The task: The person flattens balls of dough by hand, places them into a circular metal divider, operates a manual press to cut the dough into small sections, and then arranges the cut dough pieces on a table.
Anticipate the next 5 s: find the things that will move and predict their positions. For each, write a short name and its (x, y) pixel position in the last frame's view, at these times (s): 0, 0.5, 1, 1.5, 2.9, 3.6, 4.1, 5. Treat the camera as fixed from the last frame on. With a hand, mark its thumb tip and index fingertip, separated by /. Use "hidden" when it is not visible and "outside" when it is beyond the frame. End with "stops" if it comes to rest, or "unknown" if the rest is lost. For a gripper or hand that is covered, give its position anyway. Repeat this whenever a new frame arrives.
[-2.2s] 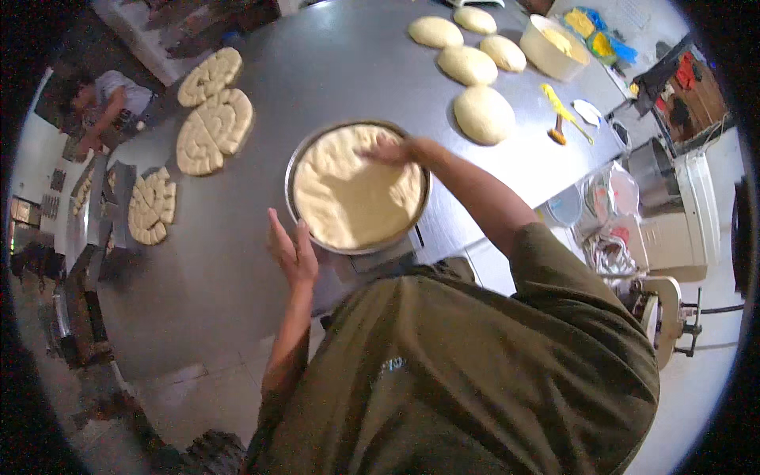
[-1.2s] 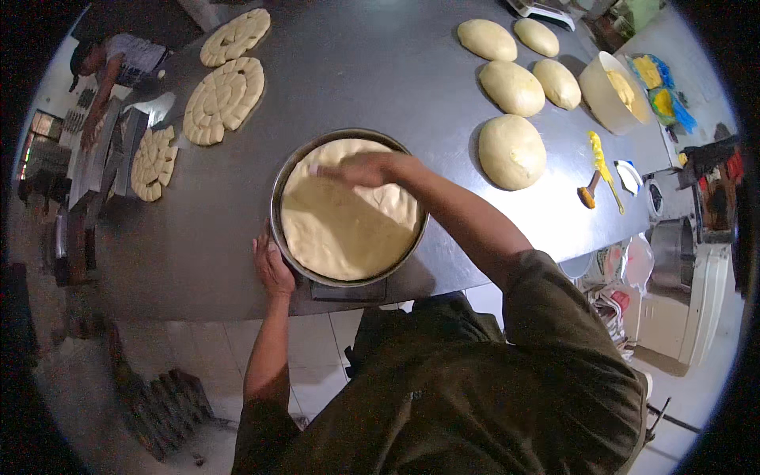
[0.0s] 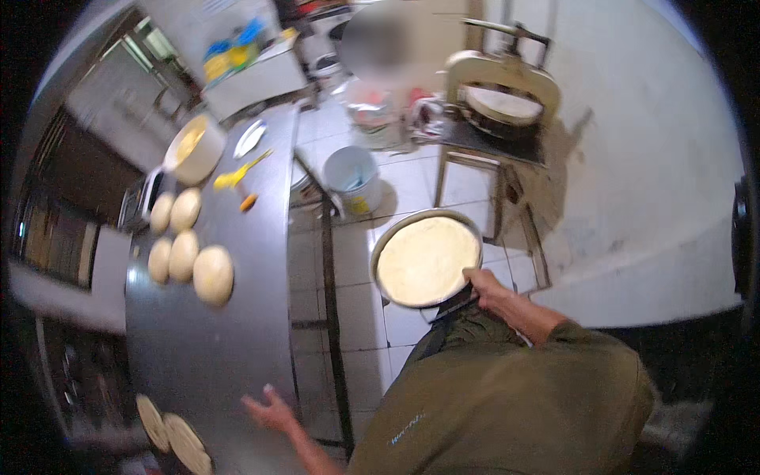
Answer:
round metal divider pan: (427, 258) (505, 172) (500, 141) (490, 122) stops
flat round of dough: (427, 259) (500, 184) hidden hidden hidden hidden hidden hidden
left hand: (270, 389)/(241, 398) (281, 351)/(244, 341) (293, 328)/(263, 311) (386, 226)/(375, 222) (383, 219)/(374, 224) (384, 222)/(376, 229) (427, 172)/(419, 190) (484, 57)/(474, 50)
right hand: (459, 273)/(455, 280) (516, 203)/(512, 205) (529, 158)/(513, 173) (522, 271)/(519, 272) (506, 317)/(505, 320) (542, 263)/(551, 274) (475, 194)/(474, 197) outside

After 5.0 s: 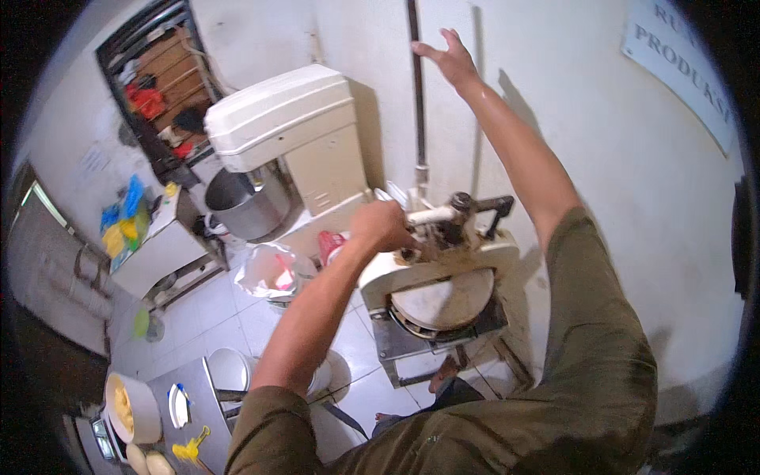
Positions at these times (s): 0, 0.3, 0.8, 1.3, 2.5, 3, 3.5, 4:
long dark press lever: (418, 83) (414, 87) (526, 202) (587, 298) (535, 266) (411, 93) (416, 119) (418, 164)
white and black press locking handle: (444, 214) (426, 221) (431, 230) (453, 262) (453, 262) (430, 201) (435, 213) (431, 214)
left hand: (400, 251)/(380, 237) (396, 253)/(379, 243) (416, 247)/(379, 244) (452, 178)/(440, 180) (577, 348)/(588, 311) (420, 181)/(404, 186) (401, 246)/(390, 231) (398, 245)/(379, 228)
right hand: (397, 55)/(414, 51) (404, 20)/(408, 39) (619, 410)/(597, 379) (643, 469)/(634, 443) unknown

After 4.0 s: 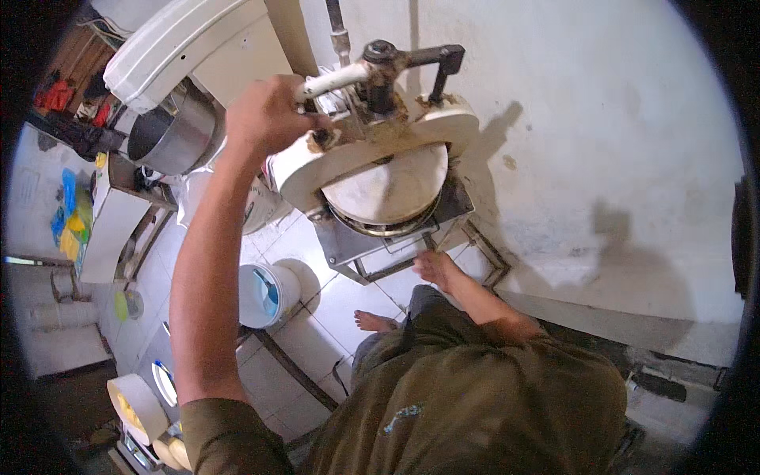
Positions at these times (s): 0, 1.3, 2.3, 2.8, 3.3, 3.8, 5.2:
round metal divider pan: (386, 229) (387, 426) outside outside outside outside outside
flat round of dough: hidden (385, 362) outside outside outside outside outside
white and black press locking handle: (354, 74) (329, 40) stops
left hand: (320, 123)/(292, 107) outside outside outside outside outside outside
right hand: (416, 255)/(411, 254) (452, 348)/(433, 340) outside outside outside outside (209, 437)/(212, 426)

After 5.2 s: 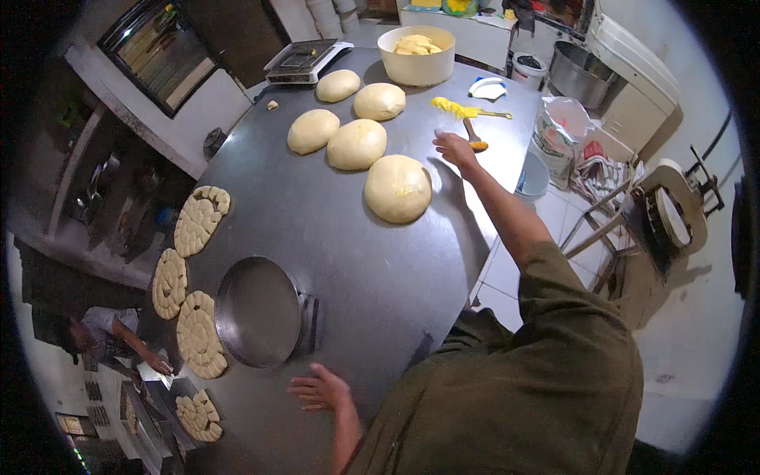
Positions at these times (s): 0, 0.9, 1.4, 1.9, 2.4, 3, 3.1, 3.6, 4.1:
large dough ball: (398, 189) (397, 105) (418, 149) (377, 285) (406, 270) (400, 268) (401, 274) (398, 265) (403, 264)
left hand: (307, 367)/(288, 381) (323, 362)/(294, 374) (329, 351)/(294, 370) (347, 337)/(340, 341) (371, 265)/(317, 260) (418, 268)/(369, 245) (419, 247)/(366, 223) (427, 229)/(394, 201) (401, 294)/(347, 284)
right hand: (437, 135)/(435, 142) (419, 137)/(413, 118) (403, 147)/(409, 145) (425, 192)/(422, 195) (391, 230)/(401, 201) (389, 313)/(361, 269) (395, 308)/(366, 264) (404, 269)/(386, 220) (386, 327)/(354, 306)

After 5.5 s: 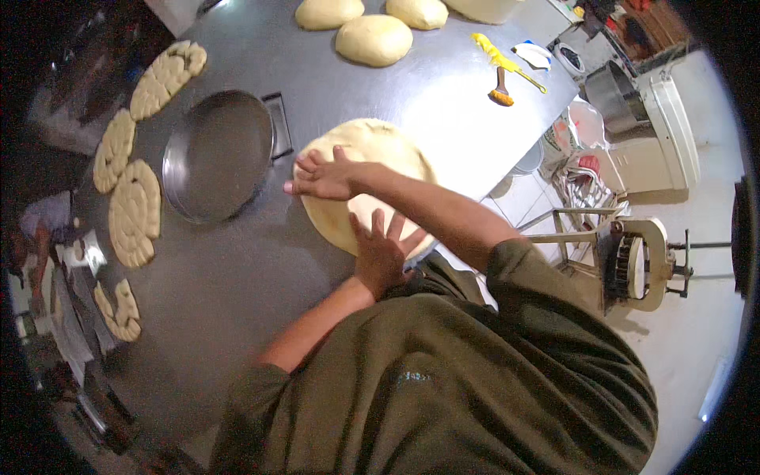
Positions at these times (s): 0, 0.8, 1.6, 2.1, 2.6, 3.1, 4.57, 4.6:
round metal divider pan: (218, 156) (218, 156) (218, 156) (218, 156) (217, 159) (312, 235) (275, 251) (275, 251)
large dough ball: (367, 188) (370, 183) (358, 193) (236, 146) (223, 154) (323, 227) (300, 239) (298, 240)
left hand: (411, 276)/(425, 231) (361, 170)/(339, 133) (344, 167)/(315, 158) (173, 178)/(163, 171) (272, 199)/(249, 196) (305, 220)/(281, 210) (390, 290)/(354, 237) (388, 291)/(353, 237)
right hand: (289, 197)/(299, 171) (383, 139)/(391, 108) (361, 169)/(387, 148) (267, 87)/(275, 72) (271, 184)/(275, 171) (326, 253)/(314, 196) (255, 279)/(244, 252) (251, 278)/(244, 250)

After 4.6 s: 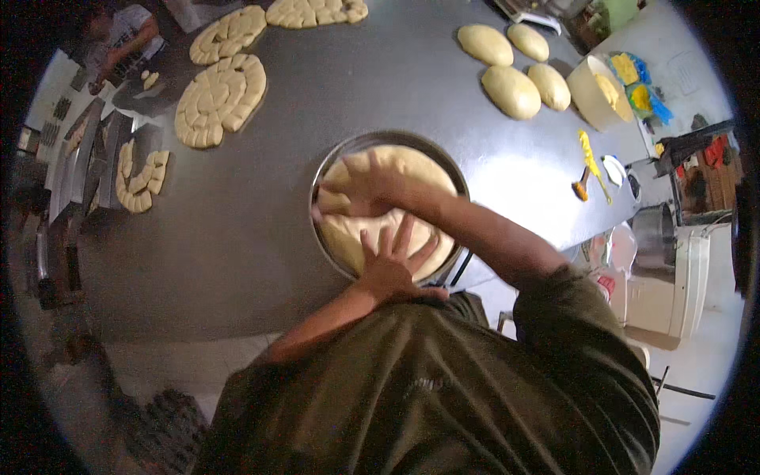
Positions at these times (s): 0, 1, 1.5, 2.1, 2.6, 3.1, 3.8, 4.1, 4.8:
round metal divider pan: (391, 208) (391, 208) (391, 208) (391, 208) (391, 208) (391, 208) (367, 206) (372, 201) (370, 188)
large dough ball: (387, 213) (386, 204) (383, 202) (373, 203) (378, 203) (369, 206) (366, 206) (371, 203) (368, 189)
left hand: (444, 299)/(434, 239) (445, 296)/(437, 230) (442, 291)/(436, 231) (461, 265)/(438, 214) (393, 288)/(383, 252) (324, 236)/(304, 206) (314, 244)/(293, 213) (307, 232)/(294, 211) (301, 221)/(260, 206)
right hand: (327, 218)/(326, 191) (384, 178)/(425, 148) (362, 217)/(344, 192) (311, 190)/(317, 169) (386, 203)/(424, 178) (365, 204)/(367, 167) (339, 202)/(329, 169) (338, 234)/(318, 207) (354, 130)/(349, 145)

